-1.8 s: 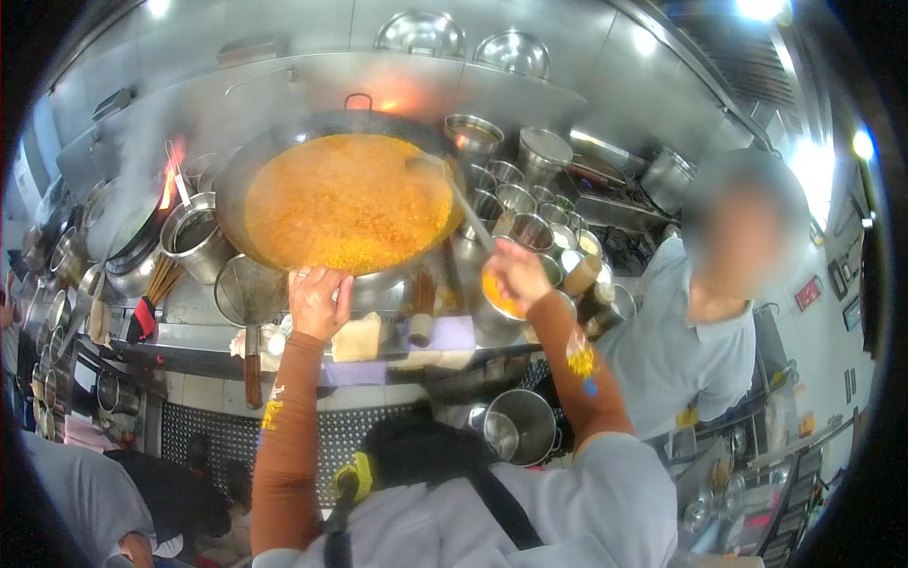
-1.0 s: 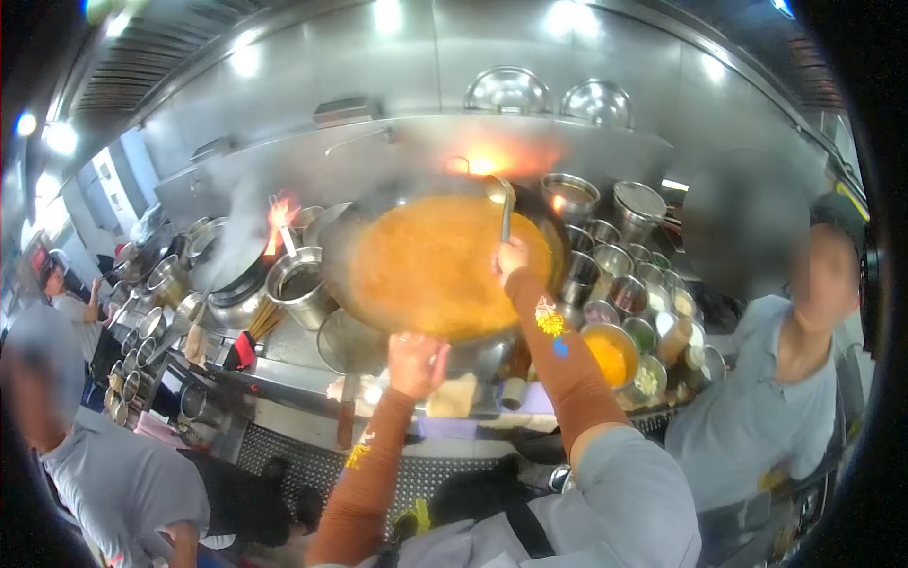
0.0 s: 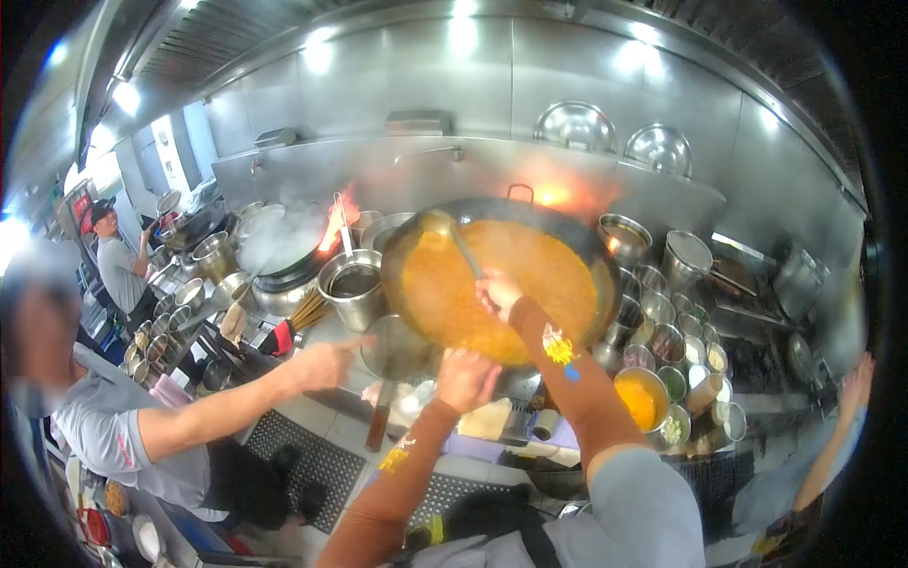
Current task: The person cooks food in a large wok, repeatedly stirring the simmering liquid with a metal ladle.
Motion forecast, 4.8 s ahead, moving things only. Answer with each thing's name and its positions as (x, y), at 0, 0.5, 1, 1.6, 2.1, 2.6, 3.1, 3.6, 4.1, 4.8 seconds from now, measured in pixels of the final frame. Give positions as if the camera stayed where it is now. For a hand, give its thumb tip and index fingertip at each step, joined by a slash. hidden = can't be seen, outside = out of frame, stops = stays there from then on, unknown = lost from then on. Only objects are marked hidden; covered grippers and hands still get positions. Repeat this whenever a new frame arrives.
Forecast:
long metal ladle: (464, 251) (477, 314) (602, 265) (606, 337) (604, 352) (613, 351) (574, 300) (535, 264) (520, 295) (548, 349)
left hand: (494, 371)/(493, 369) (496, 372)/(491, 373) (495, 369)/(494, 370) (495, 370)/(494, 370) (496, 371)/(495, 369) (498, 370)/(498, 365) (497, 368)/(497, 364) (498, 364)/(496, 362) (496, 369)/(493, 370) (503, 479)/(507, 477)
right hand: (476, 283)/(473, 276) (527, 362)/(520, 337) (621, 304)/(625, 287) (620, 392)/(625, 377) (645, 443)/(647, 408) (675, 409)/(665, 382) (619, 336)/(610, 325) (555, 295)/(554, 286) (535, 323)/(532, 312) (619, 390)/(607, 374)

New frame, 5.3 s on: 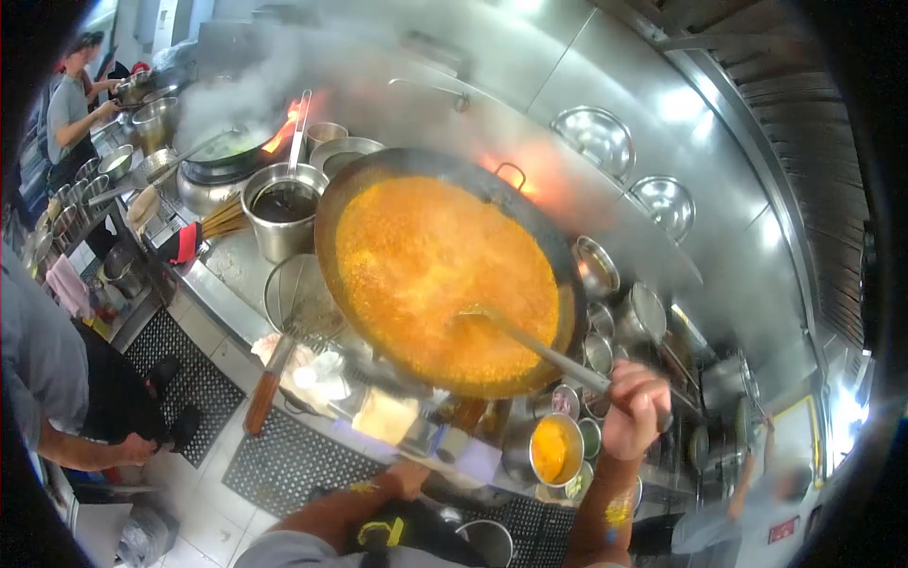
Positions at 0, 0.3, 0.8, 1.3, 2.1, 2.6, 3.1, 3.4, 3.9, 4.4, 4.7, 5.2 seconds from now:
long metal ladle: (548, 355) (523, 319) (498, 264) (530, 257) (565, 351) (556, 414) (504, 348) (491, 282) (535, 253) (564, 360) (543, 412) (584, 424)
left hand: (417, 488)/(424, 474) (420, 485)/(422, 476) (438, 467)/(432, 465) (437, 471)/(430, 470) (381, 485)/(372, 485) (274, 497)/(271, 498) (395, 413)/(407, 405) (438, 393)/(430, 392) (438, 393)/(424, 396) (437, 405)/(419, 403) (438, 407)/(422, 404) (430, 391)/(414, 394)
right hand: (637, 399)/(635, 399) (553, 355)/(561, 364) (503, 303)/(511, 309) (558, 289)/(562, 296) (611, 410)/(613, 415) (615, 486)/(612, 486) (534, 382)/(534, 389) (488, 310)/(495, 318) (533, 273)/(539, 280) (576, 385)/(577, 395) (556, 462)/(561, 470) (564, 467)/(572, 476)

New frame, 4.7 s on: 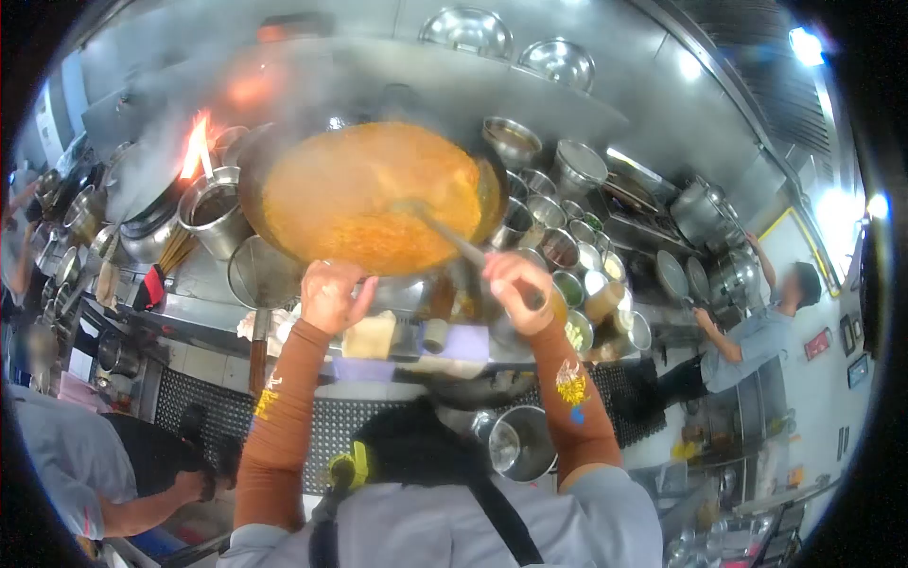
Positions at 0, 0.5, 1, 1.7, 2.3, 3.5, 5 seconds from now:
long metal ladle: (457, 241) (501, 239) (454, 174) (384, 161) (409, 244) (408, 162) (466, 251)
right hand: (494, 283)/(503, 290) (504, 286)/(519, 293) (455, 203)/(463, 209) (414, 158)/(413, 169) (473, 272)/(473, 281) (430, 173)/(427, 185) (555, 300)/(536, 313)

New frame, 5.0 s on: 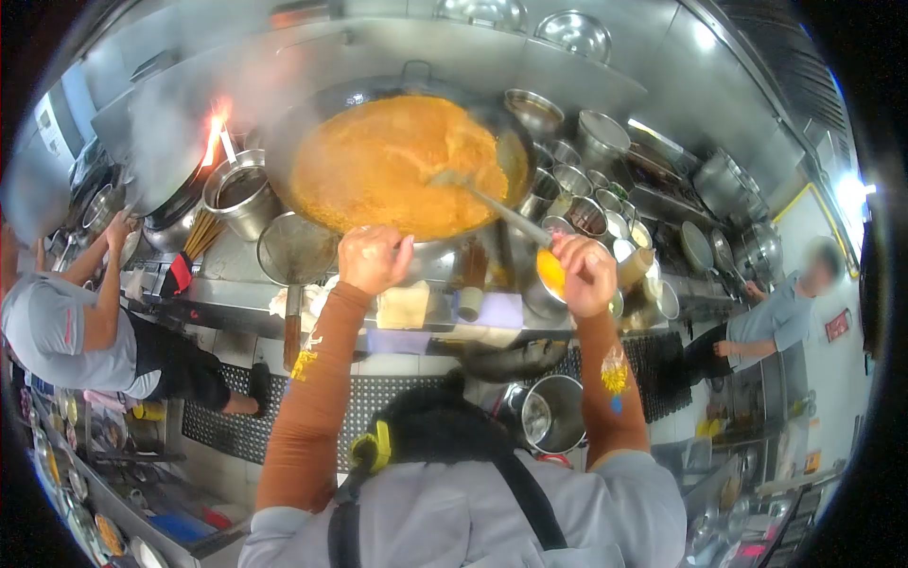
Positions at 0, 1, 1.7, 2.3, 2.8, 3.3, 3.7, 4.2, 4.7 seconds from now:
long metal ladle: (504, 212) (458, 140) (394, 147) (449, 219) (501, 210) (429, 172) (383, 141) (409, 150) (457, 207)
large black wok: (399, 162) (403, 147) (386, 160) (392, 162) (378, 160) (370, 160) (374, 156) (381, 162) (413, 167)
right hand: (592, 258)/(574, 272) (504, 157)/(495, 168) (468, 147)/(458, 161) (553, 255)/(529, 257) (641, 224)/(634, 245) (537, 169)/(525, 187) (450, 133)/(443, 148) (487, 144)/(478, 158) (531, 234)/(514, 252)

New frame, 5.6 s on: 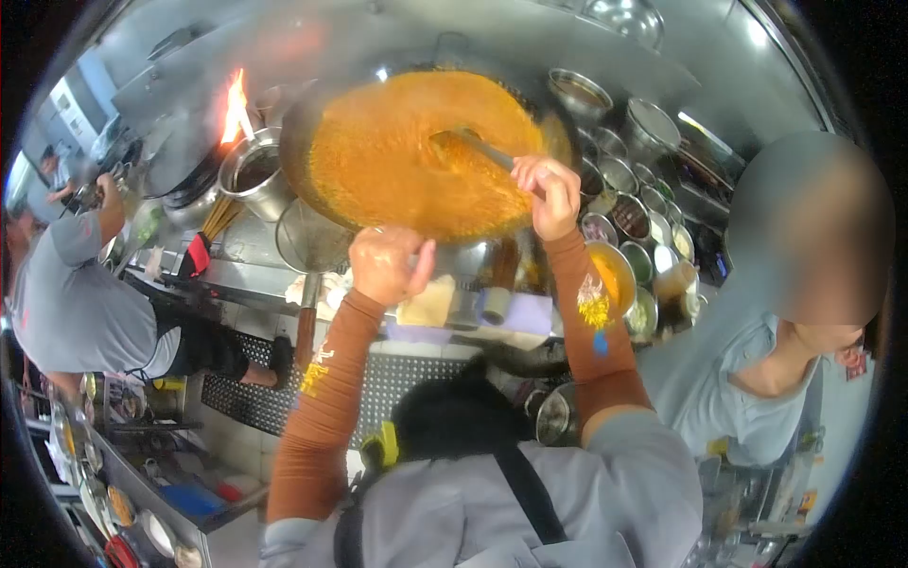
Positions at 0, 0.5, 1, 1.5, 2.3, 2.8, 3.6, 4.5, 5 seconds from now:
long metal ladle: (490, 153) (462, 119) (504, 144) (542, 212) (459, 192) (403, 116) (537, 181) (500, 214) (490, 196)
large black wok: (427, 151) (427, 150) (423, 153) (421, 157) (408, 145) (414, 138) (421, 154) (420, 155) (399, 158)
right hand: (541, 173)/(530, 190) (473, 133)/(471, 143) (539, 156)/(531, 170) (598, 265)/(587, 276) (599, 225)/(579, 243) (436, 135)/(431, 147) (611, 221)/(594, 236) (590, 283)/(585, 271) (561, 277)/(554, 270)

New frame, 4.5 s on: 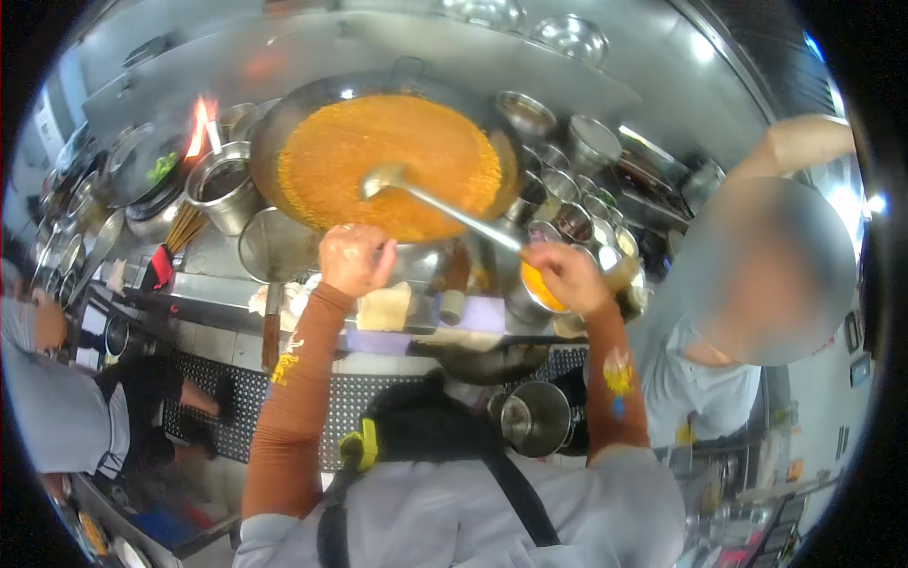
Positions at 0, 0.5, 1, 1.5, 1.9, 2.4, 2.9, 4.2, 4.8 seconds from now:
long metal ladle: (454, 213) (444, 199) (454, 211) (463, 123) (484, 121) (517, 193) (505, 172) (350, 140) (346, 126)
large black wok: (386, 159) (367, 161) (375, 158) (362, 155) (366, 153) (387, 153) (398, 152) (389, 143) (379, 149)
right hand: (539, 270)/(533, 259) (511, 267)/(505, 263) (516, 301)/(511, 280) (493, 177)/(490, 151) (508, 164)/(510, 141) (544, 273)/(546, 243) (499, 239)/(514, 211) (383, 189)/(374, 162) (360, 167)/(356, 143)

